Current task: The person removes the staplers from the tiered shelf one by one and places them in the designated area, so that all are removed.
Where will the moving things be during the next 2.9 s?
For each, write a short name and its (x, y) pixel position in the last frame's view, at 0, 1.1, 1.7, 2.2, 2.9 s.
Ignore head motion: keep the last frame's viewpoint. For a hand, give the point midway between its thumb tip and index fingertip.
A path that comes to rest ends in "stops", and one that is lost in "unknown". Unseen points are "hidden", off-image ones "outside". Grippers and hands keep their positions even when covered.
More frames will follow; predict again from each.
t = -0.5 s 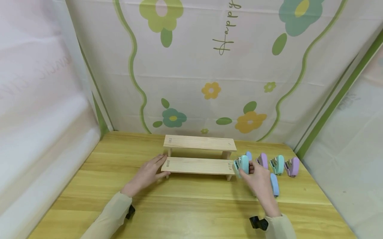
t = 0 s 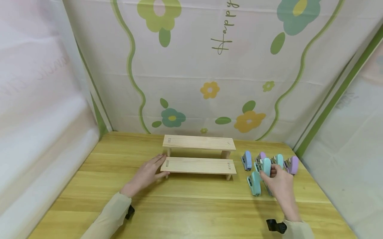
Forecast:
mint green mini stapler: (264, 167) (290, 178) (289, 183) (288, 183) hidden
right hand: (267, 173) (294, 183) (294, 187) (293, 187) unknown

